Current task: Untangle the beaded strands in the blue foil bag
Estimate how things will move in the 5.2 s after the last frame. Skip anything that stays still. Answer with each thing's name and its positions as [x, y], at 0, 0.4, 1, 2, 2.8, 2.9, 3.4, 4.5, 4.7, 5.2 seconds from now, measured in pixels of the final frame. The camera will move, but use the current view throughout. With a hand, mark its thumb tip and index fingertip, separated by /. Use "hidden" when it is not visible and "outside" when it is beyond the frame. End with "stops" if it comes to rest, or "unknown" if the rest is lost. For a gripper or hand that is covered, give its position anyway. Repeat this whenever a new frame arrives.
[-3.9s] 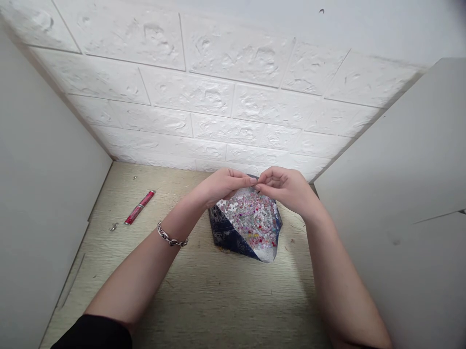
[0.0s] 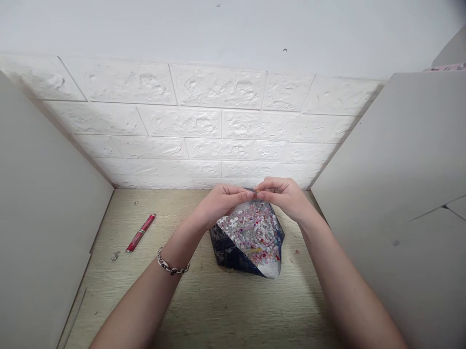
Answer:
left hand: [256, 193]/[253, 206] [256, 195]/[251, 208] [256, 195]/[251, 208] [255, 195]/[253, 205] [257, 194]/[255, 205] [257, 194]/[256, 204] [257, 193]/[244, 209] [251, 194]/[245, 202] [254, 193]/[248, 202] [256, 194]/[254, 204]
right hand: [256, 196]/[253, 193] [255, 197]/[252, 195] [254, 198]/[253, 194] [253, 197]/[251, 196] [253, 197]/[251, 196] [254, 198]/[251, 196] [254, 197]/[247, 196] [257, 194]/[247, 180] [255, 196]/[249, 174] [256, 194]/[249, 171]

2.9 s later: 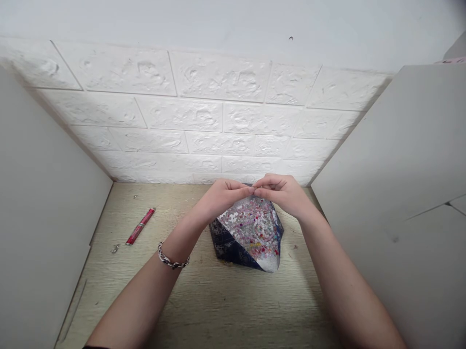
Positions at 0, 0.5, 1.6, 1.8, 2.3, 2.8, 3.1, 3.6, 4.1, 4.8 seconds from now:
left hand: [257, 189]/[256, 199] [258, 188]/[244, 204] [251, 188]/[245, 196] [254, 188]/[248, 197] [257, 189]/[255, 198] [256, 188]/[255, 199] stops
right hand: [254, 192]/[251, 191] [255, 192]/[248, 190] [257, 189]/[247, 175] [256, 191]/[250, 169] [256, 189]/[250, 166] [256, 189]/[249, 169] [256, 187]/[253, 166] stops

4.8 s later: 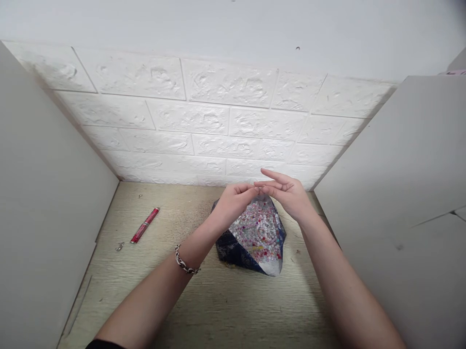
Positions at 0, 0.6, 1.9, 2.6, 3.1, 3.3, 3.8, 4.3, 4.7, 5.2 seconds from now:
thin beaded strand: [261, 190] [260, 189] [263, 187] [259, 189] [259, 187] [260, 188] [261, 190] [266, 197] [272, 210] [274, 208]
left hand: [263, 189]/[261, 198] [262, 186]/[263, 196] [263, 188]/[268, 188] [261, 186]/[266, 192] [260, 184]/[259, 197] [262, 187]/[255, 201] [263, 188]/[265, 198] [269, 196]/[270, 203] [275, 211]/[281, 219] [277, 204]/[294, 222]
right hand: [262, 189]/[258, 170] [262, 189]/[257, 171] [263, 188]/[260, 170] [262, 190]/[255, 172] [263, 187]/[255, 184] [264, 190]/[256, 189] [267, 190]/[259, 189] [279, 176]/[274, 180] [386, 150]/[380, 152] [342, 166]/[340, 171]

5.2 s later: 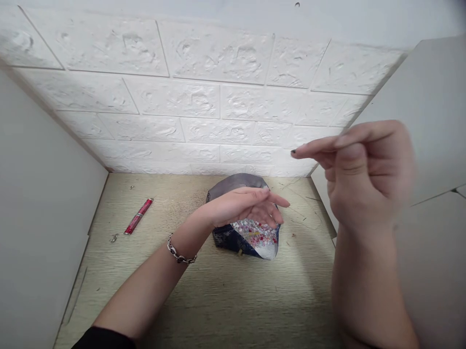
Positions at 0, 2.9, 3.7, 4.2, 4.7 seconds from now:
thin beaded strand: [268, 194] [247, 194] [250, 235] hidden hidden
left hand: [270, 189]/[289, 207] [248, 187]/[249, 196] [242, 241]/[237, 254] [232, 254]/[228, 268] [224, 256]/[224, 273]

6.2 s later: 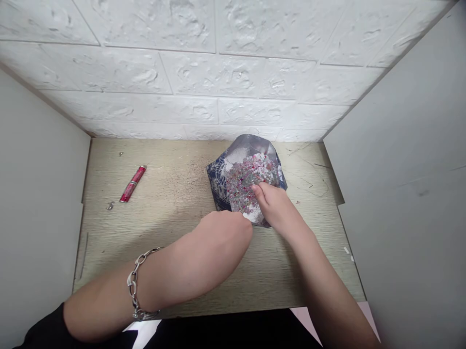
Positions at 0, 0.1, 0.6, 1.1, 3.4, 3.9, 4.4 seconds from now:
left hand: [230, 237]/[236, 243] [230, 237]/[237, 243] [233, 234]/[238, 242] [231, 236]/[238, 239] [231, 240]/[239, 244] [232, 247]/[241, 252] [227, 257]/[238, 254]
right hand: [254, 188]/[256, 200] [251, 192]/[256, 203] [250, 202]/[248, 206] [262, 180]/[261, 181] [245, 189]/[247, 195] [242, 194]/[238, 196] [246, 184]/[245, 187]

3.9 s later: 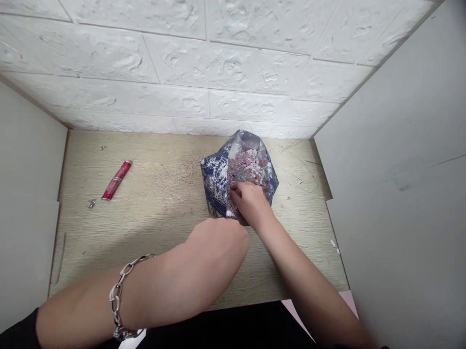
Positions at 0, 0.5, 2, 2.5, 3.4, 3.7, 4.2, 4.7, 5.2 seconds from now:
blue foil bag of beads: [240, 177] [239, 177] [235, 176] [235, 177] [229, 176] stops
thin beaded strand: hidden hidden hidden hidden [257, 189] [253, 172] [255, 170] [253, 174] [251, 175]
left hand: [222, 245]/[231, 250] [217, 255]/[229, 252] [211, 232]/[222, 236] [211, 236]/[222, 237] [248, 198]/[245, 211] [252, 178]/[245, 192] [251, 173]/[252, 189] [250, 177]/[244, 194] [247, 177]/[244, 193]
right hand: [233, 191]/[230, 193] [237, 181]/[236, 184] [241, 178]/[235, 181] [230, 173]/[227, 179] [243, 142]/[243, 145] [261, 157]/[255, 159] [260, 173]/[255, 170] [258, 179]/[254, 173] [253, 182]/[249, 175]

